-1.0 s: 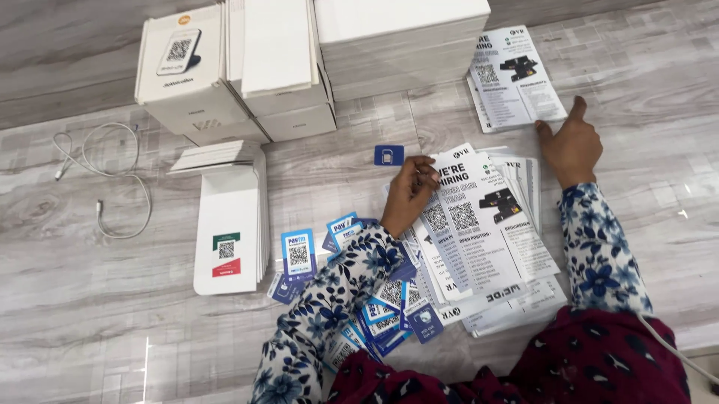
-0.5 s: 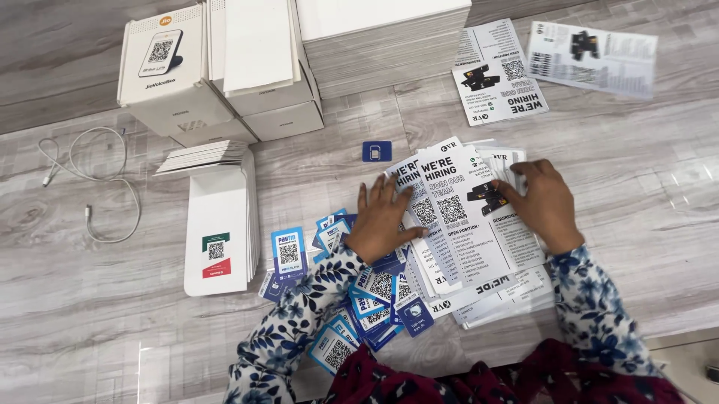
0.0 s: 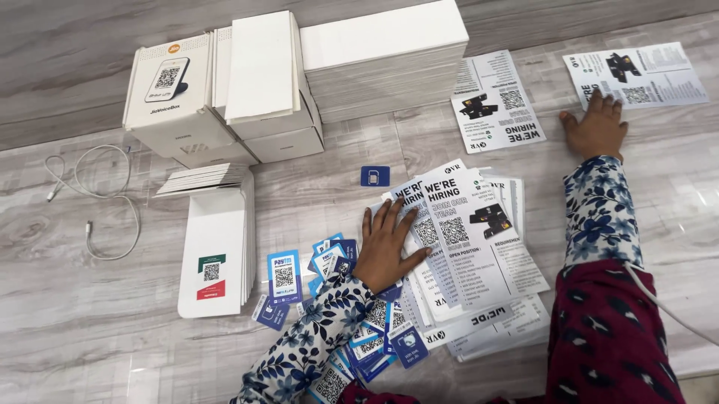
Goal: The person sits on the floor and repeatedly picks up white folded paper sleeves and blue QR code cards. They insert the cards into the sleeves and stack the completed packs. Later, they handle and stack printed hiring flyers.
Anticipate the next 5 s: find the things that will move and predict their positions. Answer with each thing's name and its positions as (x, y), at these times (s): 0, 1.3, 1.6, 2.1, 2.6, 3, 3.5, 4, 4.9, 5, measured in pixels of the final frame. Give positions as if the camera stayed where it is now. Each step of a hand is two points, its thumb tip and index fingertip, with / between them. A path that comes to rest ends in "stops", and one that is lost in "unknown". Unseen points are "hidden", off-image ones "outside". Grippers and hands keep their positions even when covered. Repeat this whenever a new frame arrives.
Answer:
single hiring flyer: (635, 76) (517, 95) (499, 94) (493, 101) (502, 116) (505, 128) (493, 144) (496, 139) stops
stack of hiring flyers: (497, 101) (497, 101) (497, 101) (488, 105) (491, 121) (496, 134) (489, 151) (495, 145) stops
dark blue SIM icon card: (375, 176) (375, 176) (375, 176) (375, 176) (375, 176) (382, 184) (389, 219) stops
left hand: (431, 251)/(414, 209) (427, 247)/(416, 208) (426, 246)/(416, 208) (426, 246)/(415, 209) (419, 231)/(408, 198) (413, 209)/(398, 173) (419, 238)/(409, 209) (471, 143)/(442, 139) (496, 143)/(458, 132) (486, 138)/(448, 124)
right hand: (559, 110)/(602, 85) (492, 122)/(505, 96) (465, 117)/(478, 94) (489, 123)/(532, 110) (495, 136)/(516, 127) (505, 152)/(527, 131) (497, 171)/(529, 142) (497, 163)/(530, 137) stops

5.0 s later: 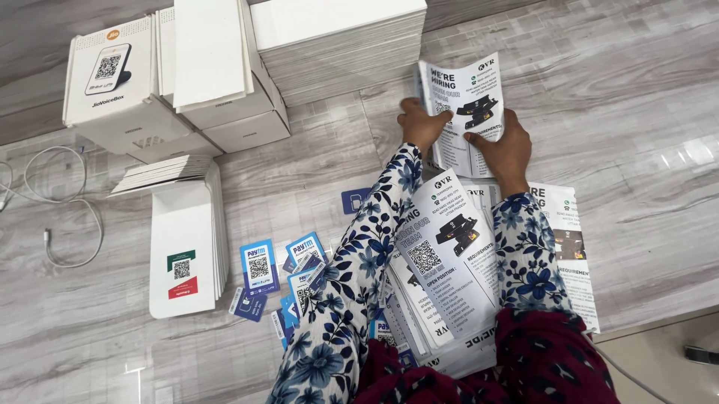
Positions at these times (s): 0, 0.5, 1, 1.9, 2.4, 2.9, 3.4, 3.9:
single hiring flyer: (464, 111) (488, 80) (454, 100) (366, 136) (351, 132) (351, 125) (348, 125) hidden
stack of hiring flyers: (462, 114) (481, 83) (450, 104) (364, 139) (349, 132) (349, 127) stops
left hand: (451, 113)/(413, 102) (443, 107)/(438, 96) (422, 110)/(408, 94) (363, 153)/(362, 147) (395, 170)/(401, 135) (380, 157)/(362, 129) (490, 211)/(487, 174) (505, 201)/(513, 171)
right hand: (465, 136)/(493, 114) (499, 101)/(524, 83) (467, 107)/(477, 87) (419, 142)/(422, 121) (409, 150)/(411, 126) (413, 145)/(414, 121) (619, 76)/(613, 82) (509, 96)/(527, 65)

